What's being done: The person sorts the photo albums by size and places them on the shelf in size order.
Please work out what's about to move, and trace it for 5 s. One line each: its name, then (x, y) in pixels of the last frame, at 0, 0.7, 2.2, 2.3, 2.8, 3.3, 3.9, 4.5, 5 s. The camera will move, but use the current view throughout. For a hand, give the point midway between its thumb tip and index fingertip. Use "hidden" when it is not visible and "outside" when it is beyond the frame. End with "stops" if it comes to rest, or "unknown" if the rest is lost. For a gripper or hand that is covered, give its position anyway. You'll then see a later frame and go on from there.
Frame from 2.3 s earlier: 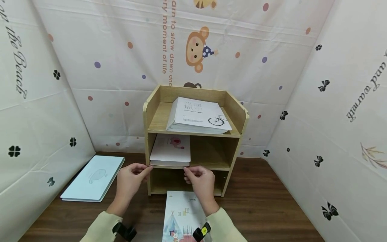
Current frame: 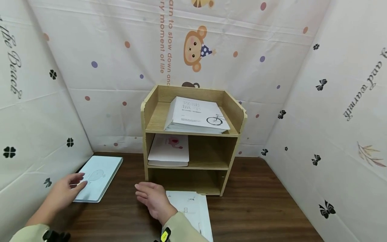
left hand: (83, 179) (70, 184) (70, 185) (70, 185) (70, 185) (71, 186) stops
right hand: (136, 187) (125, 188) (107, 186) (106, 186) stops

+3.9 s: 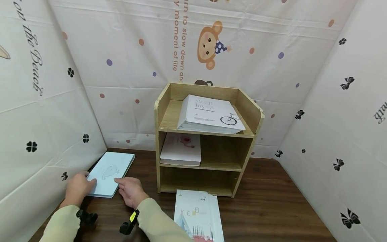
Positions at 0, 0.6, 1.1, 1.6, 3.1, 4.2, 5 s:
light blue whale photo albums: (109, 174) (109, 175) (107, 177) (107, 178) (110, 181) (112, 180) (114, 181)
left hand: (87, 180) (87, 181) (87, 183) (87, 184) (91, 187) (94, 188) (94, 191)
right hand: (114, 182) (117, 182) (117, 183) (118, 185) (122, 186) (127, 184) (131, 185)

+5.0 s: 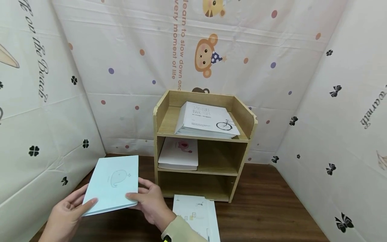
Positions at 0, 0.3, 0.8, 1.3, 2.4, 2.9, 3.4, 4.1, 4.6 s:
light blue whale photo albums: (112, 184) (113, 185) (117, 186) (117, 188) (115, 195) (115, 199) (119, 198) (131, 197) (143, 196)
left hand: (93, 194) (94, 194) (94, 194) (95, 196) (90, 205) (87, 208) (93, 207) (107, 204) (117, 205)
right hand: (129, 188) (130, 189) (134, 192) (136, 195) (139, 205) (140, 209) (144, 211) (155, 208) (168, 207)

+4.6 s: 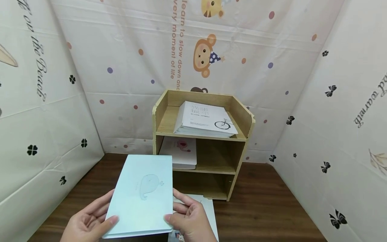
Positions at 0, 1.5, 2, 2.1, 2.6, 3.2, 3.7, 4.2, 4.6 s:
light blue whale photo albums: (142, 194) (170, 191) (179, 189) (180, 189) (188, 188) (199, 188) (205, 187) (212, 186) (218, 186)
left hand: (117, 203) (146, 202) (155, 200) (157, 200) (166, 198) (178, 198) (186, 196) (193, 195) (199, 195)
right hand: (167, 205) (195, 203) (202, 202) (204, 202) (212, 201) (224, 202) (231, 202) (237, 202) (243, 202)

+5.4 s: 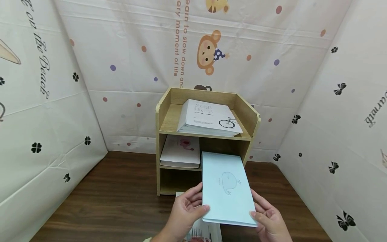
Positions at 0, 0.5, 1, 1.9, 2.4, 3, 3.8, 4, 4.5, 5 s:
light blue whale photo albums: (226, 187) (226, 187) (225, 187) (224, 181) (223, 178) (223, 174) (222, 168) stops
left hand: (207, 197) (207, 197) (207, 196) (206, 190) (206, 186) (206, 182) (206, 176) (206, 175) (205, 177) (206, 183)
right hand: (252, 204) (251, 203) (251, 202) (248, 195) (247, 191) (246, 186) (245, 181) (244, 179) (244, 180) (243, 184)

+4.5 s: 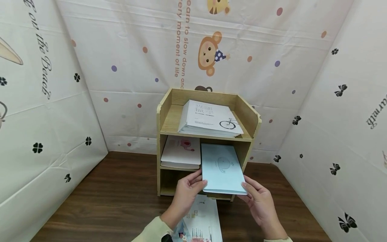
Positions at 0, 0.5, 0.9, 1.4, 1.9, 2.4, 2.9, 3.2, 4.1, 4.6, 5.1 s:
light blue whale photo albums: (222, 168) (222, 168) (222, 169) (222, 167) (221, 163) (221, 160) (220, 158) (220, 158) (220, 156) stops
right hand: (245, 181) (244, 185) (243, 189) (243, 187) (243, 183) (242, 181) (242, 180) (242, 180) (241, 178) (240, 176) (239, 175)

